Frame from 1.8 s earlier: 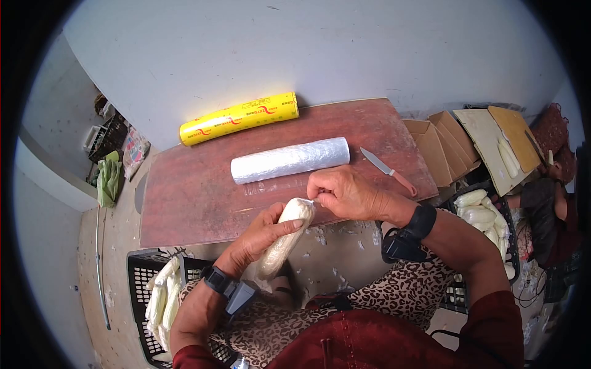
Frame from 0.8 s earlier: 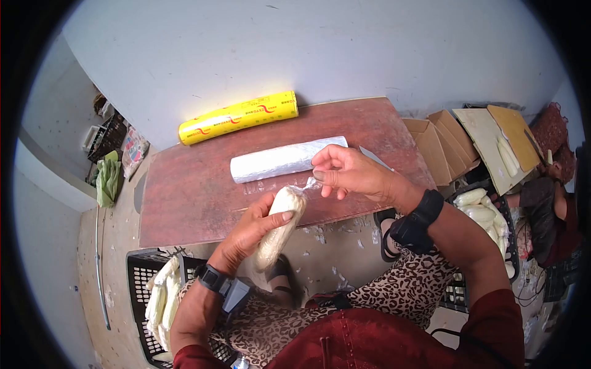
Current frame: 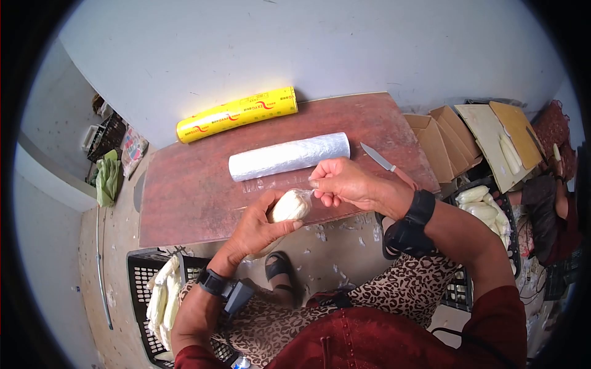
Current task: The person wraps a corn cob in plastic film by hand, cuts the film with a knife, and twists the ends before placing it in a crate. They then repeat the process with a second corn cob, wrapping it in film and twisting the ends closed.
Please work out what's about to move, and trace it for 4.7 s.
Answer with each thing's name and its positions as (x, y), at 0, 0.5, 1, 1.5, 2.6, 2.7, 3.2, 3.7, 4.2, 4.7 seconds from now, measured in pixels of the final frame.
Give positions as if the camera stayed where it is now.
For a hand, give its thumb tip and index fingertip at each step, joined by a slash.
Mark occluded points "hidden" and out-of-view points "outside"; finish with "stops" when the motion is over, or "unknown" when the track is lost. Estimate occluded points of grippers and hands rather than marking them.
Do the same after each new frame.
film-wrapped corn cob: (288, 209) (280, 225) (281, 236) (278, 239) (278, 228) (279, 228) (273, 228) (271, 223) (265, 200) (256, 195)
left hand: (302, 225)/(295, 198) (294, 213)/(294, 199) (288, 213)/(301, 213) (302, 228)/(303, 217) (291, 210)/(295, 201) (291, 211)/(295, 202) (279, 202)/(289, 199) (272, 193)/(283, 192) (250, 166)/(264, 168) (234, 162)/(249, 165)
right hand: (312, 186)/(312, 185) (314, 188)/(309, 190) (311, 191)/(310, 189) (309, 203)/(311, 200) (306, 192)/(307, 190) (307, 192)/(306, 191) (311, 197)/(293, 187) (310, 205)/(284, 177) (282, 216)/(290, 174) (271, 231)/(276, 208)

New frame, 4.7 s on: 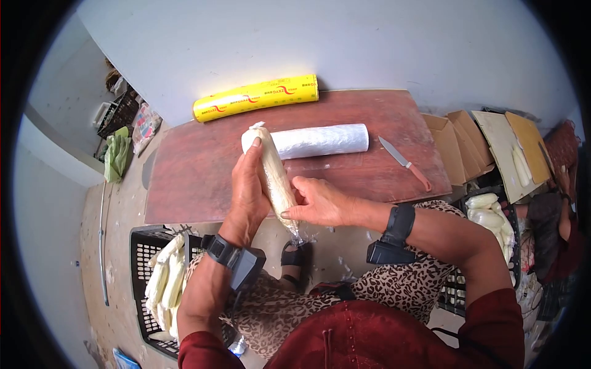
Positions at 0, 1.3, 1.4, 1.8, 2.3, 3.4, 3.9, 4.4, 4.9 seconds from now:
film-wrapped corn cob: (273, 176) (261, 142) (261, 142) (268, 138) (257, 136) (260, 134) (261, 136) (256, 113) (267, 154)
left hand: (254, 141)/(268, 146) (225, 110)/(244, 110) (223, 109)/(241, 107) (232, 106)/(247, 104) (219, 109)/(233, 104) (226, 106)/(243, 101) (223, 108)/(241, 105) (187, 112)/(223, 87) (241, 128)/(293, 125)
right hand: (286, 214)/(292, 192) (306, 217)/(310, 209) (302, 208)/(310, 197) (294, 183)/(315, 132) (308, 165)/(302, 170) (290, 158)/(289, 167) (299, 170)/(296, 180) (319, 147)/(317, 160) (335, 122)/(322, 132)

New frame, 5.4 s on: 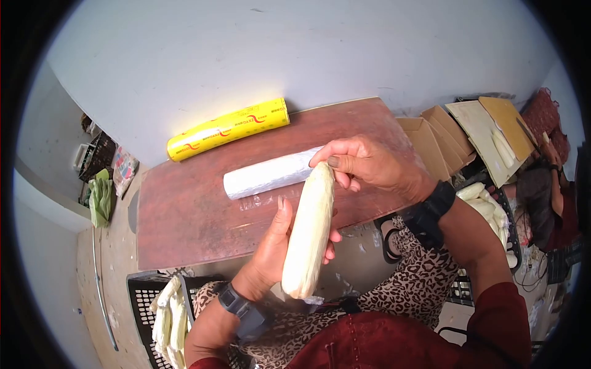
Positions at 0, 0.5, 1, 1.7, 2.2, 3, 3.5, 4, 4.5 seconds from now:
film-wrapped corn cob: (309, 231) (311, 216) (303, 201) (295, 222) (296, 221) (299, 217) (306, 214) (309, 204) (314, 200)
left hand: (280, 198)/(334, 211) (319, 221)/(316, 210) (301, 224)/(286, 197) (307, 236)/(308, 208) (308, 230)/(309, 203) (312, 228)/(311, 204) (306, 211)/(314, 199) (320, 214)/(310, 197) (312, 193)/(312, 189)
right hand: (327, 161)/(313, 167) (332, 163)/(316, 162) (335, 166)/(315, 161) (333, 171)/(319, 158) (328, 159)/(323, 164) (328, 164)/(311, 166) (330, 145)/(323, 155) (331, 142)/(327, 150) (338, 128)/(338, 143)

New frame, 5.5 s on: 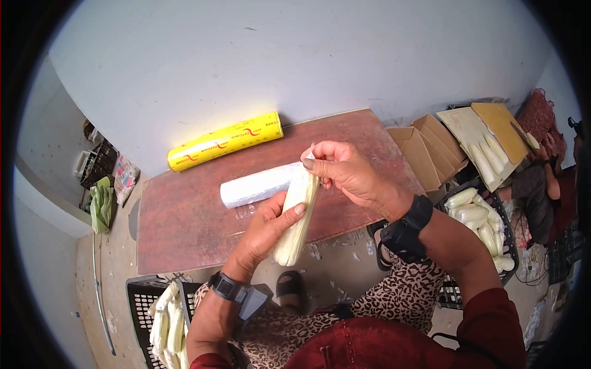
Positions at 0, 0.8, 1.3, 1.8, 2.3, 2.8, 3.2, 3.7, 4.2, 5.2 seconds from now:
film-wrapped corn cob: (296, 214) (297, 216) (301, 213) (303, 218) (309, 221) (299, 222) (297, 218) (299, 222) (296, 221) (305, 222)
left hand: (302, 206)/(307, 196) (299, 208)/(311, 202) (297, 204)/(304, 194) (288, 197)/(306, 191) (305, 213)/(310, 200) (318, 220)/(309, 198) (307, 213)/(307, 195) (309, 213)/(307, 194) (311, 219)/(304, 201) (297, 205)/(309, 194)
right hand: (306, 158)/(302, 161) (312, 147)/(312, 160) (315, 146)/(316, 158) (306, 156)/(310, 165) (303, 166)/(307, 171) (302, 171)/(307, 176) (300, 166)/(304, 173) (301, 170)/(304, 174) (298, 178)/(303, 179) (295, 180)/(301, 182)

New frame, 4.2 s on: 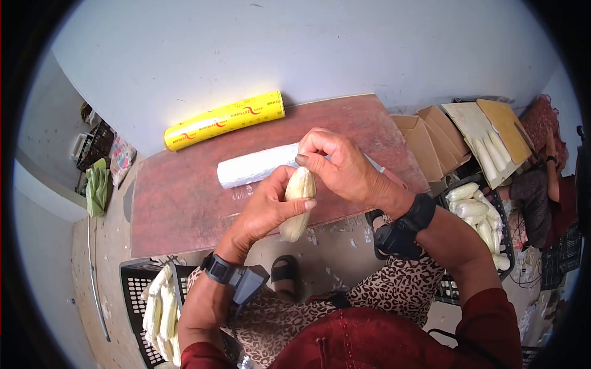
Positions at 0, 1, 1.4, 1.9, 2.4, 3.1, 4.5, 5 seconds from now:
film-wrapped corn cob: (297, 203) (308, 204) (309, 209) (303, 210) (300, 215) (308, 207) (301, 214) (301, 212)
left hand: (314, 202)/(307, 182) (299, 186)/(312, 175) (304, 191)/(312, 178) (312, 195)/(311, 180) (314, 207)/(317, 192) (306, 199)/(313, 182) (317, 218)/(313, 195) (318, 216)/(314, 191)
right hand: (302, 157)/(307, 159) (299, 158)/(305, 162) (302, 156)/(306, 161) (298, 161)/(308, 165) (296, 169)/(301, 174) (301, 160)/(309, 163) (295, 172)/(305, 172) (297, 171)/(309, 170)

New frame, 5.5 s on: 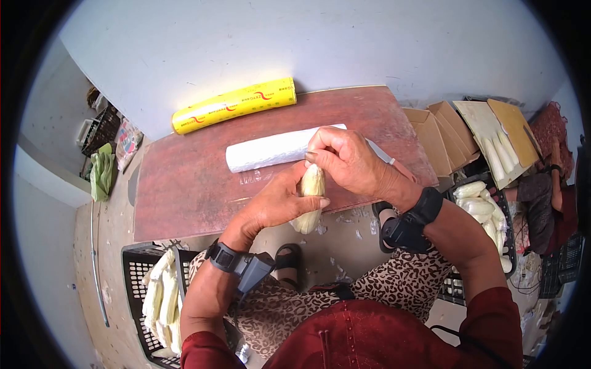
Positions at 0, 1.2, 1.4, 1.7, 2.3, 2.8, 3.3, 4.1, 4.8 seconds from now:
film-wrapped corn cob: (310, 197) (311, 201) (312, 201) (311, 202) (313, 203) (324, 182) (315, 184) (319, 179) (316, 186)
left hand: (327, 205)/(322, 179) (332, 206)/(323, 186) (332, 207)/(322, 187) (332, 208)/(323, 188) (333, 208)/(323, 188) (317, 172)/(321, 161) (271, 132)/(305, 136) (308, 158)/(322, 152) (327, 179)/(326, 161)
right hand: (308, 156)/(320, 157) (310, 156)/(320, 157) (311, 155)/(319, 158) (308, 157)/(322, 158) (313, 155)/(321, 159) (320, 114)/(317, 128) (305, 129)/(301, 142) (315, 112)/(316, 125) (308, 124)/(308, 132)

